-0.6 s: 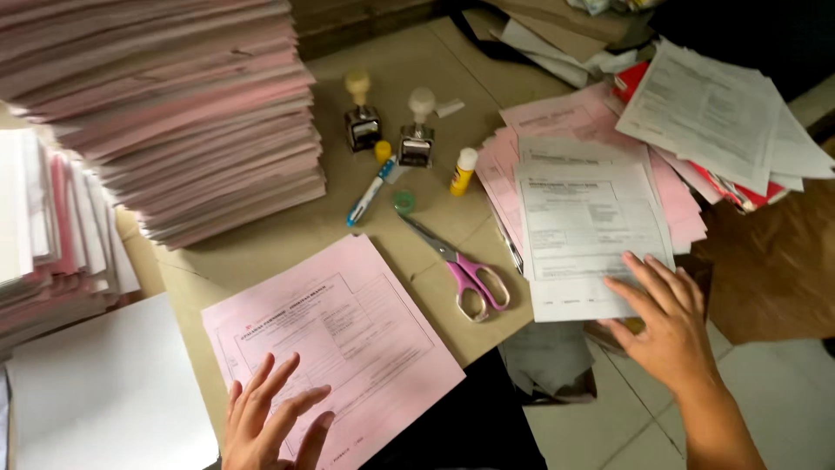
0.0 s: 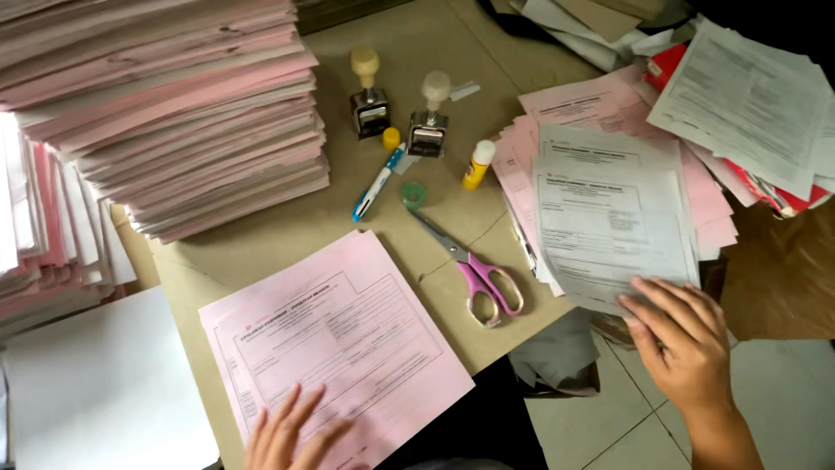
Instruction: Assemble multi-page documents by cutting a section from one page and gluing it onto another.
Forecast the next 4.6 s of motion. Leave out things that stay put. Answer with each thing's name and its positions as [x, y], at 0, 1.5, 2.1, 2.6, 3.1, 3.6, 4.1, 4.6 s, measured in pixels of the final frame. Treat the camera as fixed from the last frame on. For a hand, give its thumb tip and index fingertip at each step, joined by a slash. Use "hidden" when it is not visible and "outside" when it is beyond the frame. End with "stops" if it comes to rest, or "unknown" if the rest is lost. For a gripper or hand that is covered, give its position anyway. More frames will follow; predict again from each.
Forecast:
white printed form: [616, 238] [344, 359] [336, 361] hidden hidden hidden hidden [229, 319]
pink printed form: [339, 350] [339, 350] [339, 350] [282, 333] [212, 311] [190, 310] [134, 309] hidden
white printed form: [603, 146] [603, 146] [603, 146] [603, 146] [615, 228] [601, 210] [358, 361] [332, 388]
left hand: [363, 453]/[352, 418] outside/[347, 437] [342, 465]/[342, 453] [213, 461]/[232, 398] outside/[139, 419] outside/[100, 434] outside/[46, 460] outside/[179, 441]
right hand: [630, 318]/[625, 299] [375, 451]/[357, 445] [482, 352]/[478, 315] [614, 312]/[624, 255] [656, 285]/[635, 288] [630, 290]/[626, 270] [375, 451]/[344, 436] [344, 468]/[320, 446]

